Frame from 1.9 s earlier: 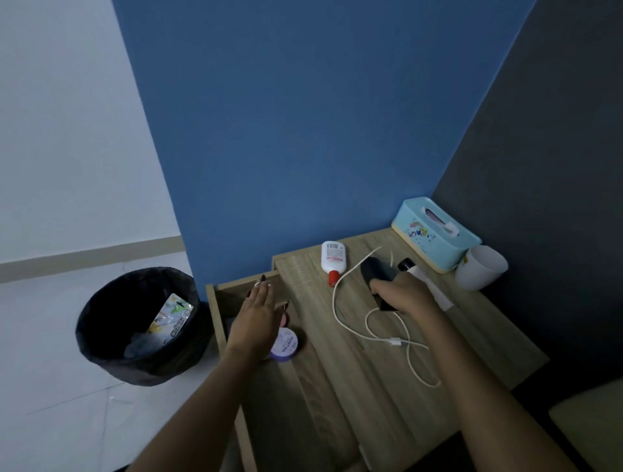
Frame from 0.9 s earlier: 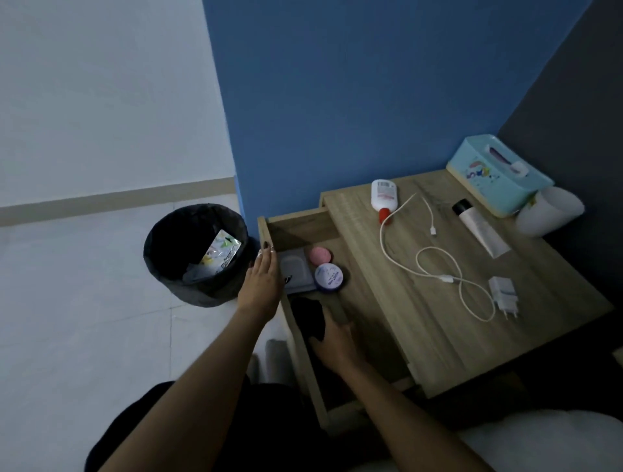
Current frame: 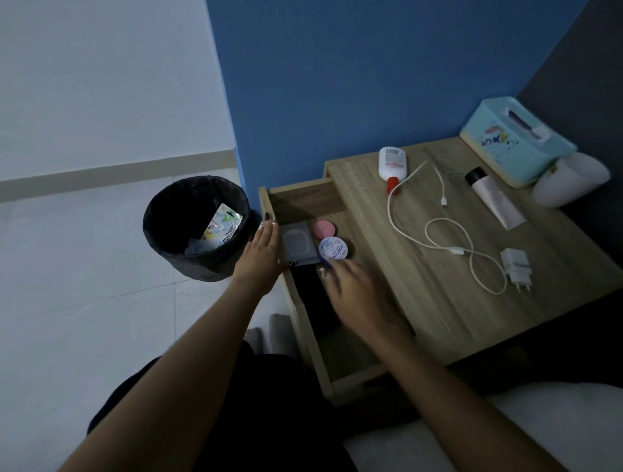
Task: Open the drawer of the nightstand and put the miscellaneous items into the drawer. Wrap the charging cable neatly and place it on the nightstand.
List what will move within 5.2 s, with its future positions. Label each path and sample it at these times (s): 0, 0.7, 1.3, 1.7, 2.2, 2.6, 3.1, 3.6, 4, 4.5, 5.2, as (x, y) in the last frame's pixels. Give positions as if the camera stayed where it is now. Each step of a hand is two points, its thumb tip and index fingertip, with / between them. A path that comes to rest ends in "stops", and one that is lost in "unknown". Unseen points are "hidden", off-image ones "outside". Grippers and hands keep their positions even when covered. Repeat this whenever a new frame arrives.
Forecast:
wooden nightstand drawer: (326, 287) (351, 286) (395, 271) (458, 269) (497, 256) (430, 220) stops
white charging cable: (441, 241) (441, 241) (441, 241) (441, 241) (441, 241) (441, 241) (426, 235) (489, 172) outside outside hidden
left hand: (289, 259)/(272, 217) (289, 253)/(273, 217) (331, 229)/(310, 224) (371, 210)/(351, 216) (376, 216)/(352, 219) (376, 217)/(353, 218) (409, 236)/(414, 211) (457, 161)/(469, 157) outside outside unknown
right hand: (328, 272)/(331, 259) (404, 260)/(401, 245) (403, 261)/(409, 245) (404, 259)/(410, 243) (403, 261)/(410, 245) (404, 261)/(411, 245) (427, 251)/(433, 229) (515, 168)/(502, 168) outside outside unknown

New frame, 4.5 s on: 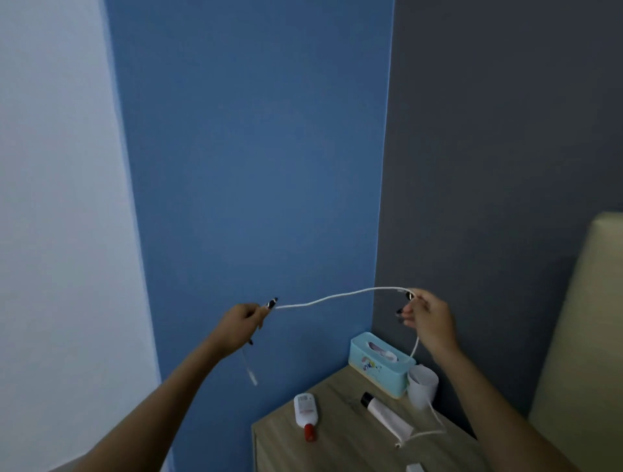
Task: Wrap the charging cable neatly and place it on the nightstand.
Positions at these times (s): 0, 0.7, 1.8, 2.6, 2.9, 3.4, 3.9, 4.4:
white charging cable: (341, 295) (291, 225) (288, 242) (276, 231) (266, 301) (333, 312) (307, 317) (340, 328)
left hand: (265, 304)/(257, 325) (315, 234)/(320, 242) (291, 213)/(294, 237) (301, 220)/(315, 236) (282, 309)/(282, 337) (344, 278)/(344, 297) (323, 314)/(323, 340) (343, 306)/(337, 352)
right hand: (416, 302)/(404, 297) (314, 329)/(308, 335) (326, 242)/(314, 254) (267, 294)/(269, 304) (308, 314)/(301, 323) (320, 334)/(316, 347) (336, 357)/(340, 375) (338, 338)/(339, 300)

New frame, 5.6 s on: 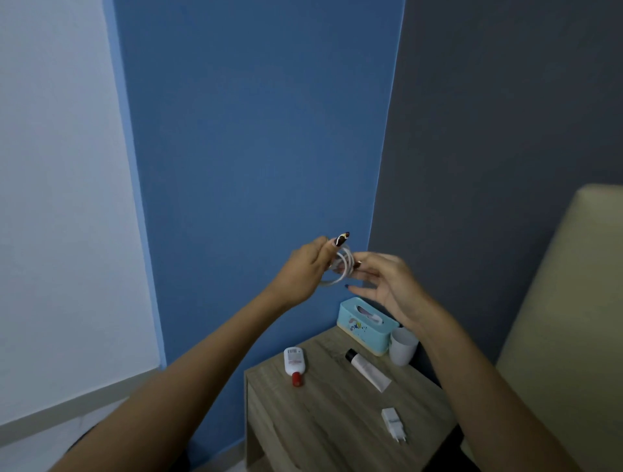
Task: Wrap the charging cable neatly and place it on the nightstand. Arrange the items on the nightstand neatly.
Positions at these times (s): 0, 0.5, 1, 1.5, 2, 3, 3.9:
white charging cable: (337, 266) (340, 279) (354, 276) (357, 288) (366, 306) (426, 385) (431, 401)
left hand: (335, 240)/(329, 263) (336, 249)/(334, 271) (341, 268)/(347, 270) (349, 276)/(356, 281) (359, 276)/(364, 288) (375, 387)/(377, 386) (378, 403)/(379, 390)
right hand: (353, 262)/(339, 264) (335, 285)/(334, 285) (374, 272)/(371, 262) (339, 325)/(368, 253) (351, 318)/(372, 269) (416, 392)/(440, 379) (422, 404)/(439, 399)

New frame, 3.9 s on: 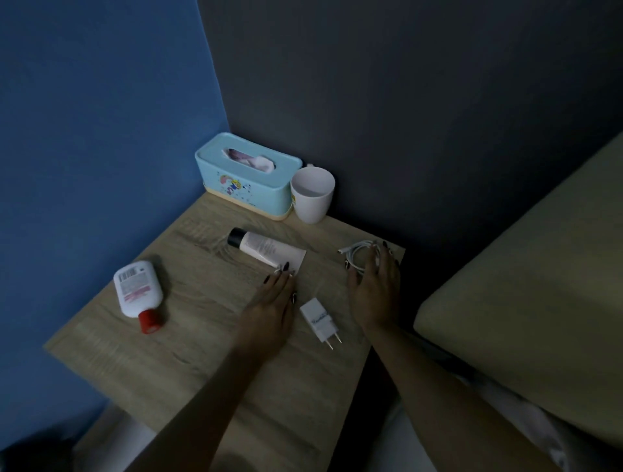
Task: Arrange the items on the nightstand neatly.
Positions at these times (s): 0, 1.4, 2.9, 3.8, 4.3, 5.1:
white charger plug: (319, 321) (310, 262) (324, 243) stops
white bottle with red cap: (139, 293) (139, 293) (139, 293) (146, 293) (158, 289) (172, 280)
pale pink tube with black cap: (269, 250) (269, 250) (269, 250) (250, 245) (247, 236) (240, 271)
left hand: (293, 297)/(291, 273) (321, 276)/(311, 233) (264, 352)/(259, 332) (115, 281)/(133, 251) (147, 306)/(155, 275) (155, 287)/(163, 271)
right hand: (352, 265)/(372, 248) (335, 307)/(341, 282) (304, 347)/(314, 330) (244, 275)/(249, 231) (243, 249)/(247, 220) (222, 279)/(230, 256)

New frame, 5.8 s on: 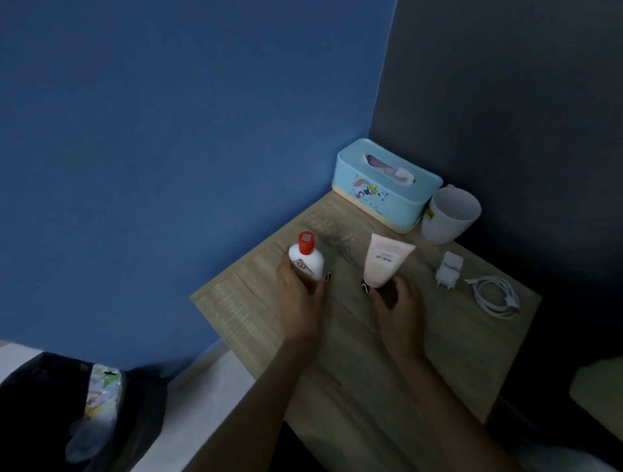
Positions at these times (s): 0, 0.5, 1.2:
white bottle with red cap: (307, 261) (328, 198) (332, 195)
pale pink tube with black cap: (384, 263) (372, 205) (373, 201)
left hand: (329, 274)/(291, 250) (343, 220)/(318, 196) (345, 216)/(323, 197)
right hand: (370, 289)/(379, 281) (362, 232)/(373, 225) (365, 232)/(375, 225)

